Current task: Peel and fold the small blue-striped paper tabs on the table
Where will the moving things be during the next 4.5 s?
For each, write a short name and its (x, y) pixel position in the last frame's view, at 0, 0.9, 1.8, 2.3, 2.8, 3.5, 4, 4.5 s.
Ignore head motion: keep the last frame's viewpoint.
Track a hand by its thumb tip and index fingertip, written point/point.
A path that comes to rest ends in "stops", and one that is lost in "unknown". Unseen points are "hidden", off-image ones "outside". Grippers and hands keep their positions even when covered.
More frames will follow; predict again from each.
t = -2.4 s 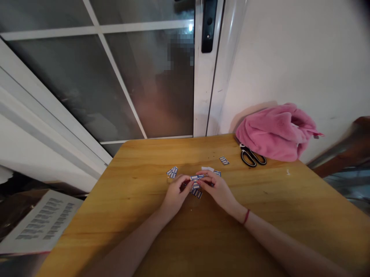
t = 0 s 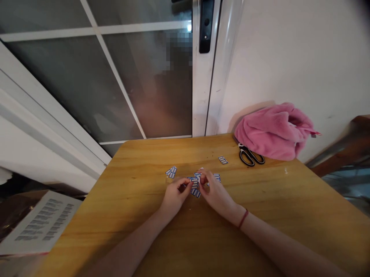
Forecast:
left hand: (192, 183)/(193, 187) (189, 177)/(192, 182) (186, 175)/(187, 179) (186, 175)/(187, 179) (186, 175)/(186, 180) (192, 180)/(194, 183) (194, 183)/(198, 180) (188, 177)/(191, 177)
right hand: (202, 184)/(196, 173) (199, 185)/(191, 175) (202, 178)/(198, 173) (202, 184)/(203, 180) (203, 177)/(202, 177) (197, 183)/(198, 172) (198, 181)/(199, 174) (202, 175)/(206, 169)

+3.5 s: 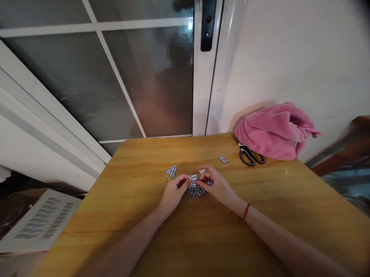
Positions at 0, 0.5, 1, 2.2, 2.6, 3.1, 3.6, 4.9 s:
blue-striped paper tab with white back: (202, 171) (202, 171) (202, 172) (200, 169) (198, 183) hidden hidden hidden
right hand: (197, 182)/(199, 171) (199, 181)/(200, 173) (203, 174)/(206, 168) (206, 171)/(202, 163) (204, 177)/(198, 181) (202, 179)/(197, 177) (201, 179)/(205, 184) (199, 181)/(198, 176)

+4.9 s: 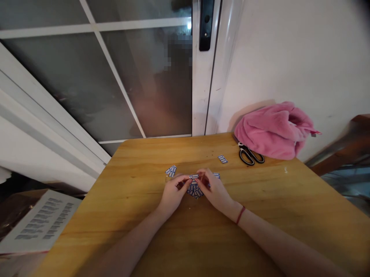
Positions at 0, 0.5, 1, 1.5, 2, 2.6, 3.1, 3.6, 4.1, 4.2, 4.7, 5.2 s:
left hand: (192, 180)/(194, 180) (186, 177)/(186, 171) (190, 185)/(186, 180) (189, 186)/(186, 178) (187, 181)/(186, 182) (184, 176)/(190, 176) (188, 180)/(187, 174) (188, 177)/(190, 178) (189, 178)/(191, 178) (189, 179)/(192, 178) (189, 178)/(194, 177) (189, 178)/(195, 178)
right hand: (198, 180)/(197, 176) (197, 178)/(196, 177) (201, 173)/(200, 172) (201, 173)/(200, 172) (201, 173)/(200, 173) (201, 174)/(199, 172) (195, 181)/(191, 179) stops

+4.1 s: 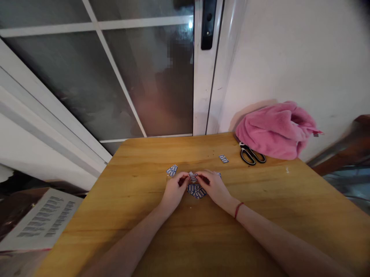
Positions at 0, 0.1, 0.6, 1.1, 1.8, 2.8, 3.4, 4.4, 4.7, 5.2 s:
right hand: (198, 177)/(194, 177) (197, 178)/(194, 176) (196, 179)/(194, 176) (196, 178)/(193, 176) (197, 173)/(196, 178) (195, 178)/(195, 178) (195, 178)/(196, 182) (196, 177)/(199, 183) (195, 180)/(195, 182) (196, 179)/(196, 179)

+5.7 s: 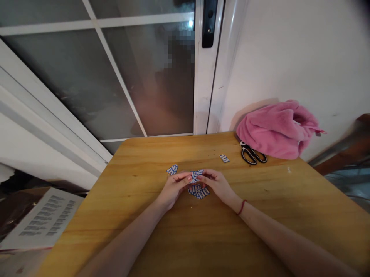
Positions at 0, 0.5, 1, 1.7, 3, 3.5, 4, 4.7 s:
left hand: (193, 177)/(197, 174) (193, 182)/(198, 176) (192, 180)/(199, 179) (193, 177)/(189, 170) (192, 179)/(195, 179) stops
right hand: (198, 176)/(199, 180) (198, 180)/(196, 181) (198, 180)/(196, 184) (197, 180)/(197, 182) (198, 178)/(193, 177) (197, 179)/(191, 175) stops

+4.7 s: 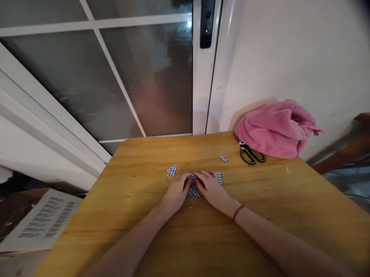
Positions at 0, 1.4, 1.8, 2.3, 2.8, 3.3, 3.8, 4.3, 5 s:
small stack of blue-striped paper tabs: (193, 177) (192, 178) (208, 160) (217, 159) stops
left hand: (191, 179)/(195, 178) (191, 178)/(189, 182) (190, 176)/(189, 174) (191, 177)/(190, 175) (191, 177)/(192, 176) (191, 177)/(192, 176) (190, 176)/(191, 177) (187, 177)/(189, 175) (191, 182)/(188, 175)
right hand: (196, 179)/(189, 173) (197, 178)/(196, 179) (212, 161)/(211, 163) (223, 158)/(222, 162) (222, 160)/(222, 164) (222, 159)/(221, 162) (222, 159)/(220, 162) (219, 158)/(216, 158) (196, 181)/(194, 174)

